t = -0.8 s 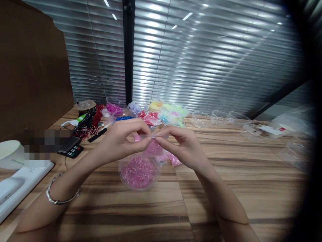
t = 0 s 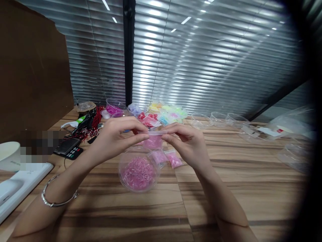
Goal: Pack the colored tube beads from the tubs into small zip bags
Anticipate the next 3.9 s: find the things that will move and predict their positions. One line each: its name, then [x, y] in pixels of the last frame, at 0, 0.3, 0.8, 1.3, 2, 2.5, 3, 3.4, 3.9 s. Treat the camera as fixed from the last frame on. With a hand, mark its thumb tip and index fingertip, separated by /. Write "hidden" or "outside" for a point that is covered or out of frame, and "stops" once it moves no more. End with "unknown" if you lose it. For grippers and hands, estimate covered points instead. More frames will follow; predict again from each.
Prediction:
zip bag of pink beads: [153, 141] [155, 142] [156, 143] [156, 143] [158, 145] [159, 145] [156, 142] [152, 141] [151, 145]
left hand: [149, 136]/[149, 136] [149, 139]/[150, 137] [150, 141]/[152, 127] [151, 141]/[154, 131] [150, 148]/[155, 135] [152, 149]/[159, 140] [149, 141]/[152, 137] [148, 137]/[148, 130] [149, 140]/[148, 133]

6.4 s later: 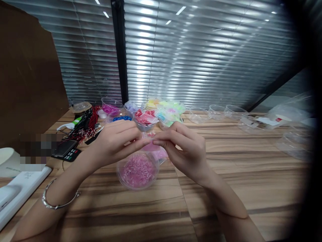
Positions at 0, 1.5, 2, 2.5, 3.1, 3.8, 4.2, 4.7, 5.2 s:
zip bag of pink beads: [149, 144] [129, 115] [119, 139] [122, 149] stops
zip bag with a few red beads: hidden [151, 139] [151, 139] [151, 139] [152, 137] [147, 130] [146, 130] [139, 130] [137, 127]
left hand: [147, 142]/[139, 146] [132, 115]/[127, 122] [119, 140]/[114, 141] [120, 147]/[125, 139] [110, 115]/[114, 111] [126, 113]/[130, 110] [147, 136]/[150, 130] [141, 130]/[140, 132] [139, 128]/[138, 130]

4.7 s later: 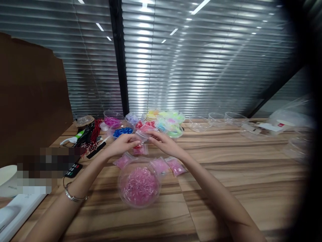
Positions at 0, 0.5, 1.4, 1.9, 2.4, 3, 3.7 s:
zip bag with a few red beads: [140, 143] [138, 139] [133, 133] [132, 130] [135, 136] [131, 150] [128, 162]
zip bag of pale green beads: hidden hidden [171, 128] [189, 118] [181, 123] [172, 126] [166, 126]
left hand: [142, 142]/[141, 144] [140, 140]/[139, 142] [135, 134]/[134, 128] [131, 131]/[130, 126] [133, 138]/[134, 136] [129, 145]/[133, 144] [132, 143]/[131, 144]
right hand: [150, 138]/[144, 133] [163, 126]/[156, 124] [171, 128]/[169, 123] [191, 114]/[186, 112] [181, 118]/[182, 115] [173, 127]/[173, 122] [174, 129]/[170, 119]

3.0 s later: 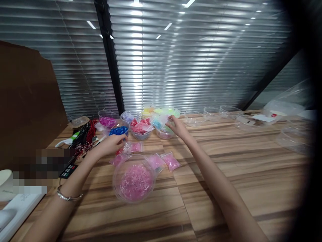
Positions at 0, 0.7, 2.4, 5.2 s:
zip bag with a few red beads: [123, 149] [131, 185] stops
clear tub of blue beads: [119, 131] [117, 132] hidden [108, 151]
clear tub of magenta beads: [108, 120] [108, 120] [108, 120] [103, 126]
right hand: [167, 124]/[167, 119] [169, 125]/[164, 116] [162, 126]/[159, 120] [115, 126]/[114, 124]

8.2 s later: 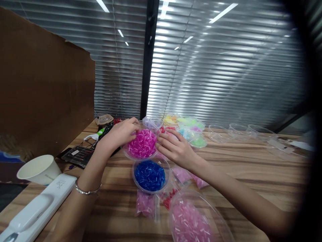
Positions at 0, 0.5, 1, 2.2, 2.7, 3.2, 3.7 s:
clear tub of magenta beads: [141, 143] [140, 142] [145, 142] [148, 144] [151, 142] [167, 129] [165, 135]
left hand: [136, 134]/[138, 135] [135, 130]/[136, 130] [137, 130]/[140, 132] [143, 132]/[146, 134] [150, 132]/[151, 133] [156, 148]/[159, 153] [157, 144]/[157, 143]
right hand: [161, 145]/[157, 146] [160, 146]/[156, 147] [164, 147]/[160, 146] [167, 149]/[162, 148] [171, 148]/[167, 147] [188, 138]/[182, 137] [185, 141]/[177, 140]

